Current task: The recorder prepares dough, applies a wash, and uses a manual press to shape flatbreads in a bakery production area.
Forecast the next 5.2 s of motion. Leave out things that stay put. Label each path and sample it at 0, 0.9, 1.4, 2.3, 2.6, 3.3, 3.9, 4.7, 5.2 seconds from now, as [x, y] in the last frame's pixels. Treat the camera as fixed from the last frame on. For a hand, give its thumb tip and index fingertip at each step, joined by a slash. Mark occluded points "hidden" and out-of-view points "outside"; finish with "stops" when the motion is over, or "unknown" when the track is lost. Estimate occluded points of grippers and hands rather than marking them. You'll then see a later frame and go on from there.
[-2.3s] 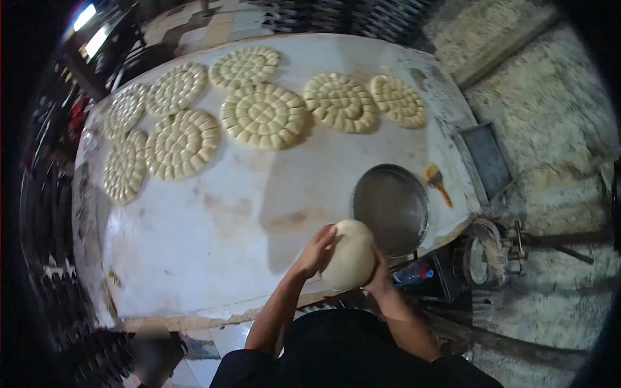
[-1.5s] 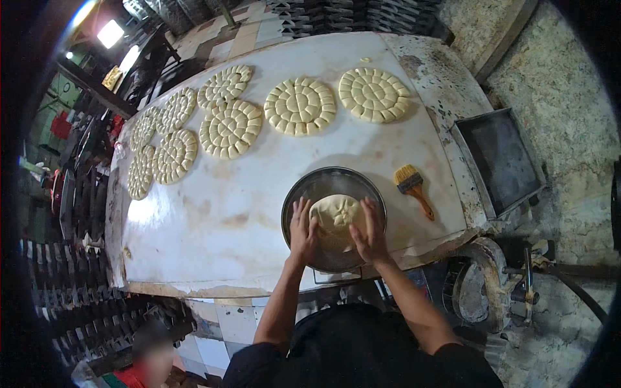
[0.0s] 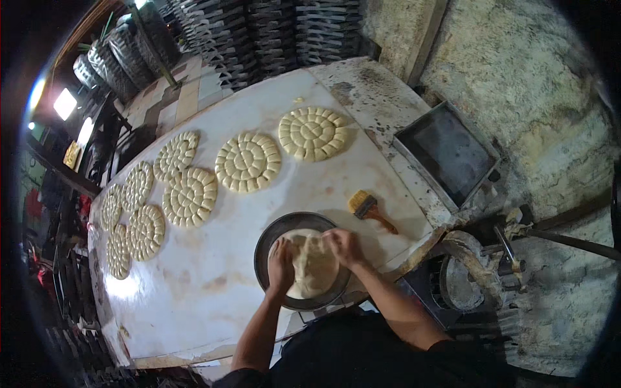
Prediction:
round of pale dough: [309, 264] [304, 258] [306, 264] [306, 264] [306, 264] [306, 264] [306, 264] [398, 355] [417, 314]
round metal pan: [303, 261] [303, 261] [304, 261] [304, 261] [304, 261] [311, 264] [310, 268] [396, 354] [406, 311]
pastry brush with orange handle: [371, 210] [328, 257] [307, 254] [323, 278] [327, 256] [385, 265] [387, 254] stops
left hand: [291, 254]/[290, 239] [311, 279]/[295, 253] [329, 311]/[318, 287] [331, 351]/[321, 344] [332, 321]/[320, 305] [278, 246]/[277, 231] [279, 326]/[286, 326] [380, 328]/[381, 323] [507, 282]/[507, 275]
right hand: [323, 240]/[324, 232] [335, 276]/[346, 256] [306, 263]/[319, 259] [338, 293]/[328, 282] [339, 275]/[333, 258] [371, 276]/[374, 271] [349, 306]/[343, 304] unknown

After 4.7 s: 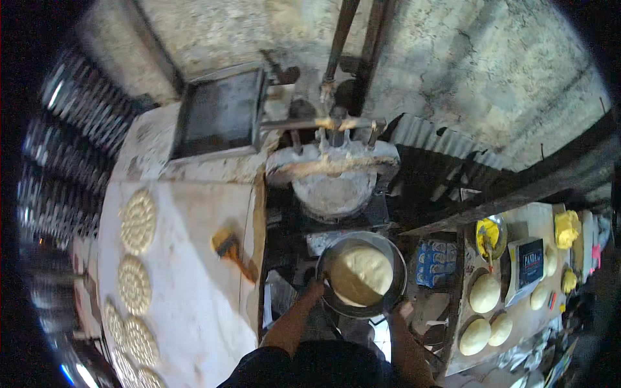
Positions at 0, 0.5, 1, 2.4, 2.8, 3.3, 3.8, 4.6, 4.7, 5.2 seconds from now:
round of pale dough: [361, 275] [321, 239] hidden hidden hidden hidden hidden hidden hidden hidden
round metal pan: [361, 275] [315, 243] [256, 231] [297, 216] stops
long metal press lever: [342, 34] [342, 34] [342, 34] [359, 211] [344, 232] [308, 235] [293, 220] [323, 205] [323, 194] [317, 198]
short metal press crank handle: [315, 123] [315, 123] [249, 147] [286, 144] [282, 149] [264, 128] [265, 130] stops
left hand: [321, 279]/[318, 273] [297, 145]/[295, 138] [225, 162]/[217, 150] [266, 159]/[258, 148] [267, 164]/[254, 153] [263, 114]/[249, 119] [283, 196]/[290, 193] [351, 265]/[343, 265] [359, 263]/[354, 277] [349, 266]/[339, 269]

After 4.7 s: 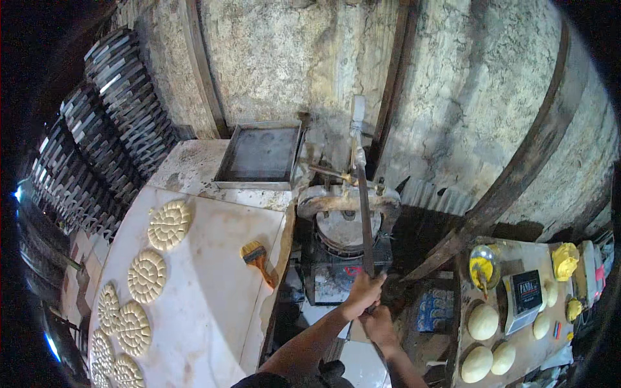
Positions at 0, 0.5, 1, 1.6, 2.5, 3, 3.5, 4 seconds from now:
round metal pan: [347, 244] [347, 244] [347, 244] [347, 244] [347, 244] [354, 248] [353, 250] [352, 272]
long metal press lever: [367, 228] [361, 236] [373, 255] [356, 128] [356, 108] stops
short metal press crank handle: [335, 174] [335, 174] [335, 174] [342, 167] [350, 159] stops
left hand: [385, 272]/[380, 284] [378, 282]/[369, 286] [380, 308]/[381, 307] [348, 162]/[334, 173] [295, 312]/[299, 315] outside outside [324, 316]/[324, 314]
right hand: [360, 309]/[362, 310] [356, 315]/[362, 315] [369, 322]/[388, 312] [491, 149]/[503, 152] [415, 239]/[415, 236] [372, 265]/[355, 269] [370, 261]/[354, 269] [391, 276]/[385, 284]

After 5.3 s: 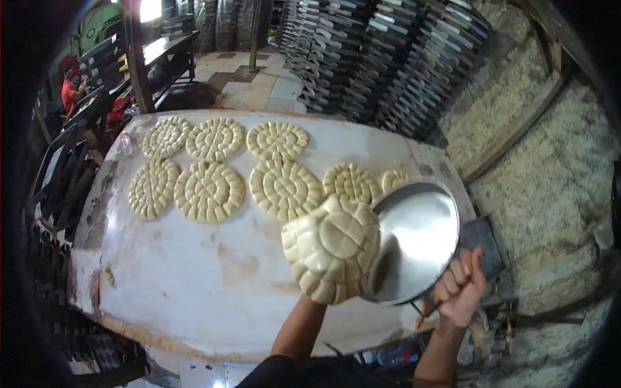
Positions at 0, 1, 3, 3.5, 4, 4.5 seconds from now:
round of pale dough: [332, 248] [336, 145] stops
round metal pan: [406, 242] [372, 287] [372, 287] [384, 289] [386, 295] [400, 288]
pastry brush with orange handle: [421, 318] [428, 298] outside [433, 332] [392, 299] [402, 293]
left hand: [318, 244]/[325, 239] [310, 302]/[301, 300] [284, 355]/[288, 347] [360, 304]/[338, 289] [332, 309]/[324, 298] [324, 304]/[318, 295]
right hand: [479, 253]/[467, 277] [409, 300]/[412, 300] outside [427, 316]/[428, 312] [360, 300]/[359, 299] [363, 305]/[362, 301]

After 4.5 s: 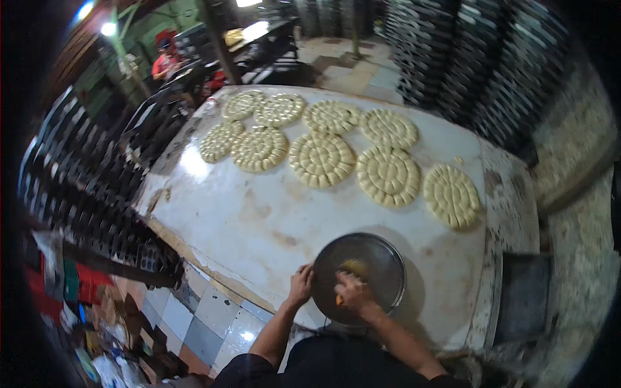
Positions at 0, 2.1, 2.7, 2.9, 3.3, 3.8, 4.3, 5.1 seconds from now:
round of pale dough: outside outside outside outside outside outside [155, 379] [54, 318]
round metal pan: [358, 277] [360, 292] stops
pastry brush with orange handle: [347, 279] [433, 304] stops
left hand: [313, 272]/[315, 264] [264, 373]/[264, 366] [191, 356]/[193, 357] [197, 374]/[199, 372] outside outside [164, 355]/[178, 356] [96, 325]/[84, 291]
right hand: [347, 291]/[348, 286] outside outside outside outside outside [168, 384]/[183, 374] [70, 332]/[73, 302]

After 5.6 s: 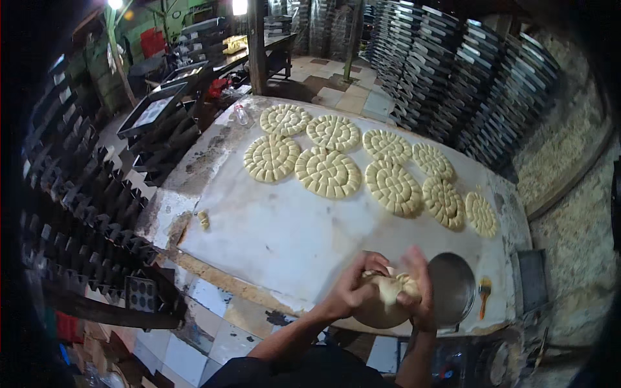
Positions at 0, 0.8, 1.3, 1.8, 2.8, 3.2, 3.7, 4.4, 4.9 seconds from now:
round of pale dough: [385, 298] [438, 216] [367, 268] [356, 292] [473, 301] [450, 291] [437, 294] stops
left hand: [372, 287]/[385, 265] [440, 227]/[441, 216] [346, 269]/[342, 263] [364, 273]/[359, 273] [458, 245]/[453, 241] [434, 286]/[430, 280] [440, 303]/[446, 283] [442, 317]/[450, 298] [444, 288]/[444, 281]
right hand: [399, 298]/[413, 251] [444, 211]/[443, 224] [397, 265]/[396, 263] [369, 276]/[367, 273] [497, 305]/[490, 294] [448, 317]/[456, 296] [442, 293]/[451, 277] [440, 297]/[446, 283] [452, 283]/[446, 278]

